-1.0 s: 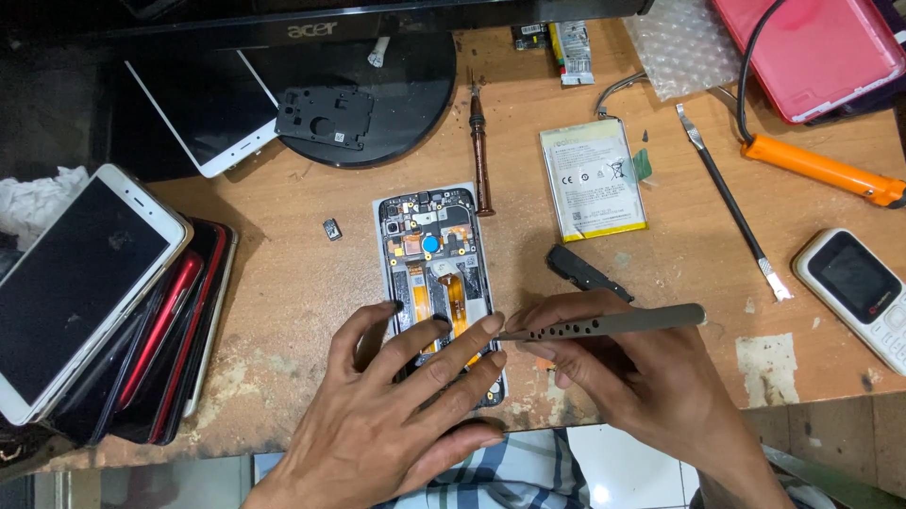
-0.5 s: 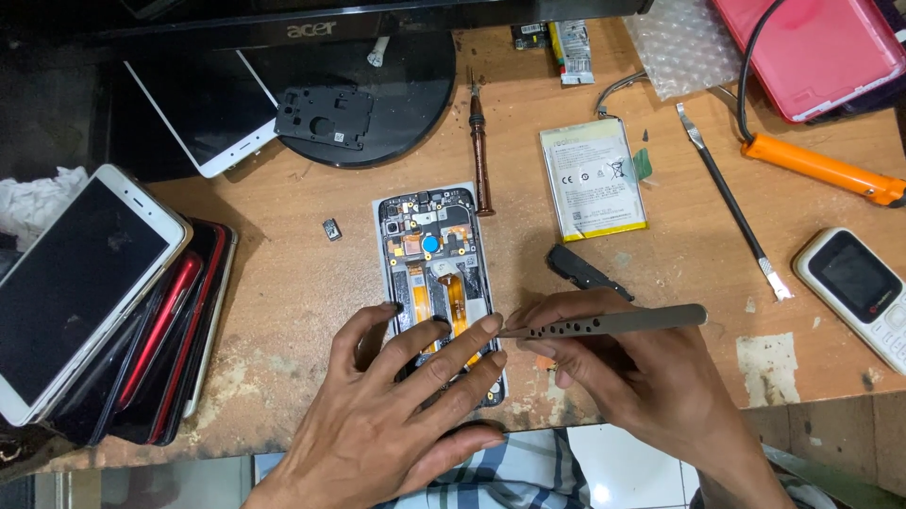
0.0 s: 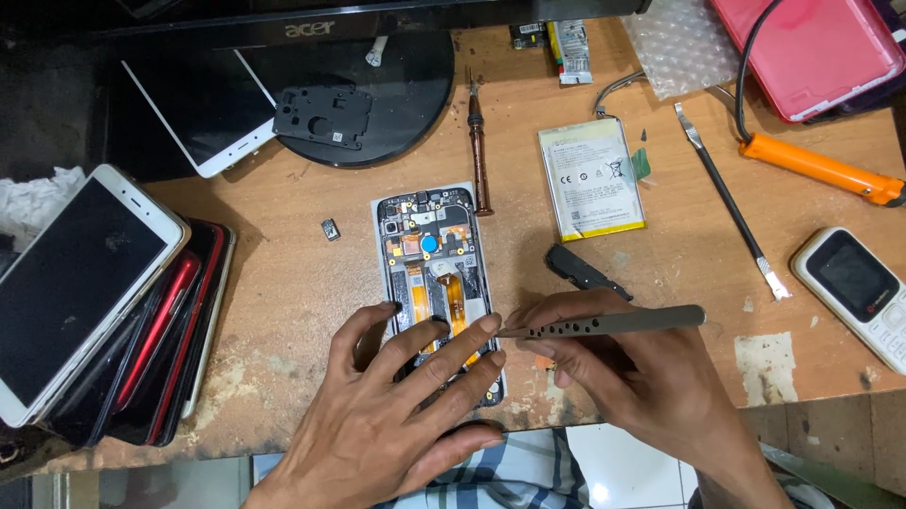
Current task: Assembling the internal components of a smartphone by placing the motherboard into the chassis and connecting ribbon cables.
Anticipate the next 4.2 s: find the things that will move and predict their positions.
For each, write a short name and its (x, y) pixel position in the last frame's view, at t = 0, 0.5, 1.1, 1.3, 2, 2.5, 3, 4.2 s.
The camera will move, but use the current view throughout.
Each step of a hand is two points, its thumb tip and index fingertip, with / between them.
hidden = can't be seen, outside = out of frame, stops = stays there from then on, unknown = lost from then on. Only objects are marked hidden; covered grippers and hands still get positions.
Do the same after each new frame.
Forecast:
perforated metal tweezers: (604, 324) (601, 326) (605, 325) (604, 324) (603, 326) (606, 327) (602, 334) (593, 362)
left hand: (504, 436)/(496, 362) (503, 434)/(497, 360) (503, 434)/(496, 363) (504, 433)/(497, 363) (503, 434)/(497, 360) (506, 433)/(501, 356) (500, 439)/(488, 373) (491, 439)/(481, 388)
right hand: (553, 345)/(537, 320) (557, 346)/(535, 319) (554, 348)/(535, 319) (552, 345)/(537, 320) (550, 349)/(533, 321) (554, 349)/(536, 320) (545, 366)/(535, 336) (528, 390)/(520, 365)

